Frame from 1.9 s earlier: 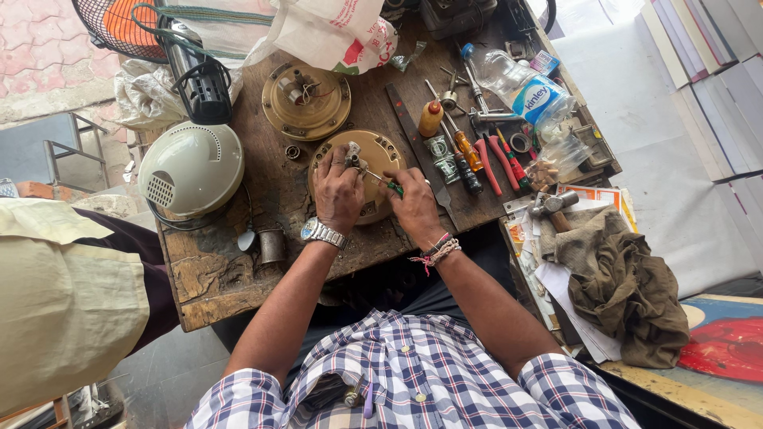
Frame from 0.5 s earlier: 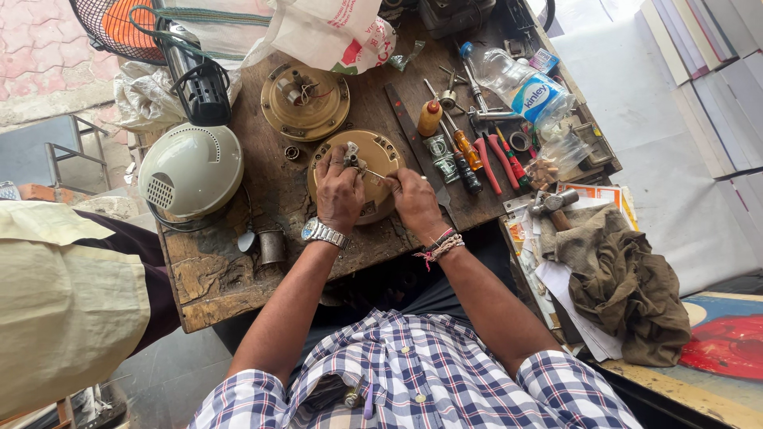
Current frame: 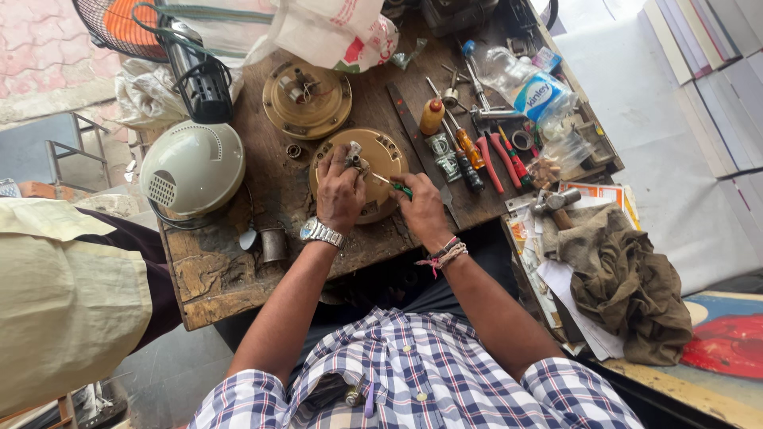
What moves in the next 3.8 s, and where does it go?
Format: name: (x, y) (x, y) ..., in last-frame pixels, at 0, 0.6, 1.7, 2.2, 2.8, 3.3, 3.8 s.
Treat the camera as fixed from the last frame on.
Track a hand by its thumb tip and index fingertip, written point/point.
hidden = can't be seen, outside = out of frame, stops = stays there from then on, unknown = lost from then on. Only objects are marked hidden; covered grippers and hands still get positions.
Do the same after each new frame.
right hand: (390, 191)/(398, 178) (409, 185)/(405, 184) (407, 190)/(406, 185) (405, 192)/(405, 185) (407, 176)/(408, 172) (408, 175)/(405, 171) (394, 184)/(403, 168)

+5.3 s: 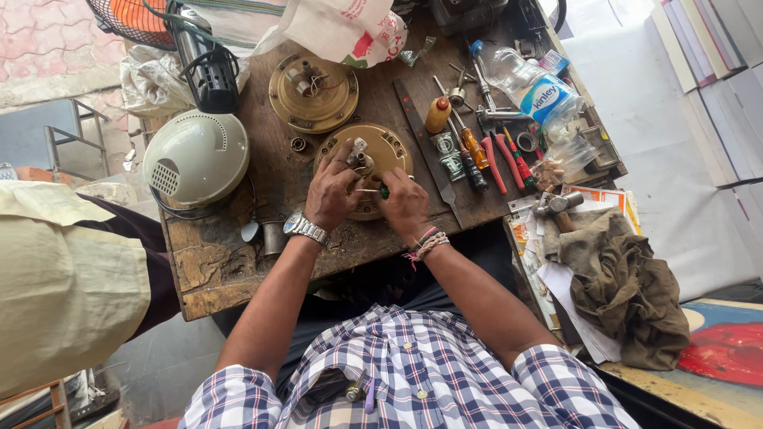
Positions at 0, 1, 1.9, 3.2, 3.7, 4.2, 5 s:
small green-handled screwdriver: (378, 191) (381, 189) (384, 185) (387, 172) stops
left hand: (361, 182)/(356, 181) (362, 177)/(360, 175) (370, 174)/(363, 173) stops
right hand: (373, 193)/(381, 182) (381, 195)/(387, 183) (382, 191)/(388, 181) (377, 172)/(389, 170) (379, 168)/(390, 163) stops

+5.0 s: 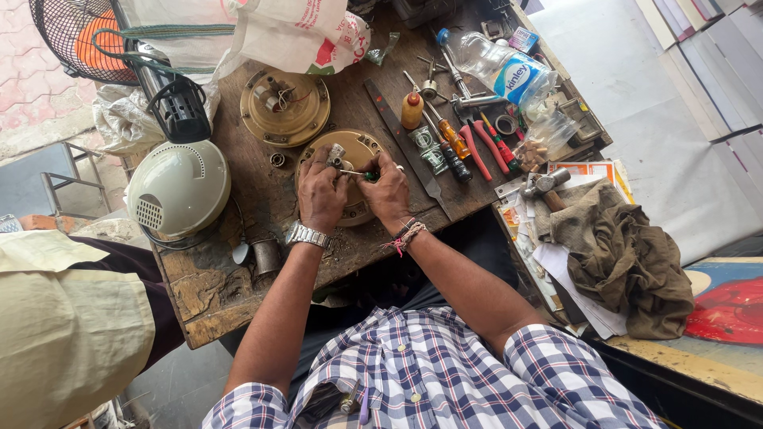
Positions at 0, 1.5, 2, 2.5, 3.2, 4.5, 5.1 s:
gold ceiling fan motor with red rim: (345, 178) (342, 181) (343, 179) (346, 182) (337, 175) (363, 172) (346, 159)
small green-handled screwdriver: (364, 174) (387, 162) (384, 172) (371, 165) (400, 194) (351, 153) (340, 211)
left hand: (345, 178)/(339, 178) (343, 180)/(339, 179) (345, 179)/(340, 178) (347, 182)/(341, 181) (335, 173)/(322, 169) (319, 178)/(334, 179) (312, 195)/(321, 189)
right hand: (354, 176)/(368, 169) (371, 178)/(369, 154) (367, 186)/(370, 151) (358, 181)/(369, 158) (388, 196)/(385, 191) (344, 159)/(345, 149) (332, 197)/(335, 190)

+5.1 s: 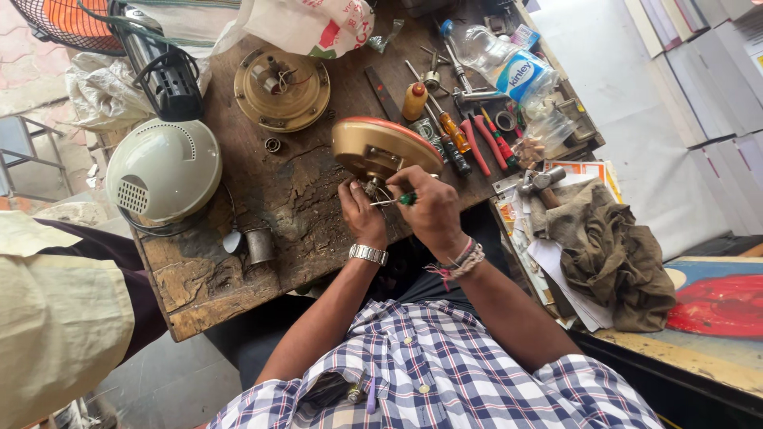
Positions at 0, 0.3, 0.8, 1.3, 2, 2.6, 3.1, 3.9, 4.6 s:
small green-handled screwdriver: (398, 200) (381, 211) (379, 208) (380, 205) (410, 200) (383, 240) (377, 234) (386, 193) (384, 190)
left hand: (352, 183)/(358, 177) (350, 186)/(352, 179) (353, 183)/(354, 176) (352, 180)/(354, 172) (346, 178)/(349, 171) (351, 154)/(356, 157) (347, 163)/(352, 165) (350, 180)/(350, 173) (350, 180)/(352, 174)
right hand: (391, 186)/(395, 179) (382, 193)/(380, 189) (377, 187)/(382, 181) (377, 185)/(384, 178) (397, 193)/(405, 187) (382, 240)/(380, 231) (380, 236)/(385, 226) (372, 182)/(375, 177) (373, 187)/(374, 175)

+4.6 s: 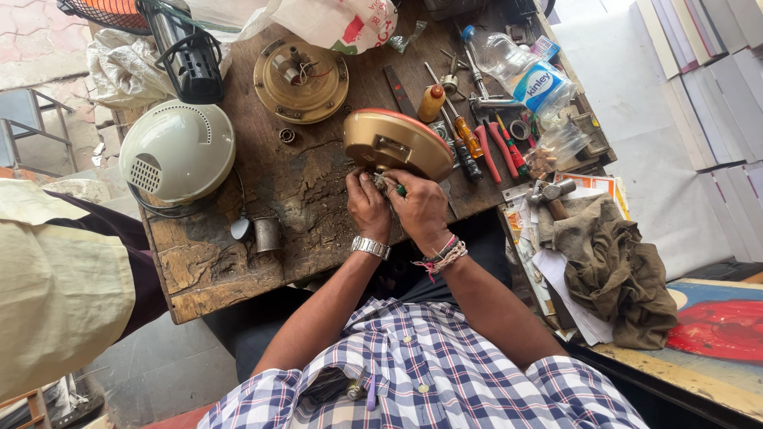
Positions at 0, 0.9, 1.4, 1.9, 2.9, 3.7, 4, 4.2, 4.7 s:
small green-handled screwdriver: (397, 187) (401, 192) (404, 193) (392, 201) (408, 194) (404, 198) (405, 199) (406, 198) (438, 157)
right hand: (386, 183)/(388, 172) (391, 189)/(391, 174) (393, 189)/(392, 174) (391, 199)/(385, 176) (391, 188)/(388, 178) (391, 193)/(389, 176) (392, 193)/(391, 174) (394, 195)/(397, 174) (440, 165)/(443, 154)

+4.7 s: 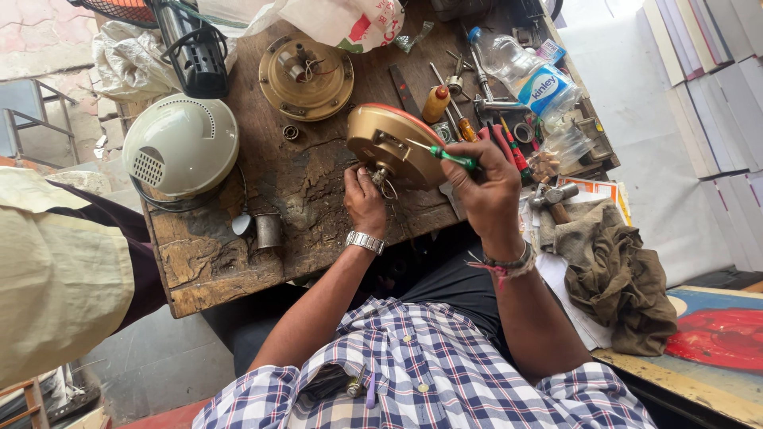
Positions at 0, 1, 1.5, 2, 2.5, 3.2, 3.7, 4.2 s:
small green-handled screwdriver: (440, 153) (410, 193) (405, 194) (418, 197) (437, 190) (408, 172) (414, 165) (412, 163)
left hand: (360, 169)/(364, 165) (365, 168)/(370, 162) (385, 182)/(372, 169) (393, 185)/(370, 169) (407, 196)/(370, 165) (410, 192)/(371, 165) stops
right hand: (441, 160)/(445, 150) (394, 182)/(398, 177) (393, 187)/(394, 181) (414, 205)/(414, 188) (436, 199)/(443, 182) (403, 173)/(412, 159) (401, 169)/(418, 150) (400, 168)/(416, 150)

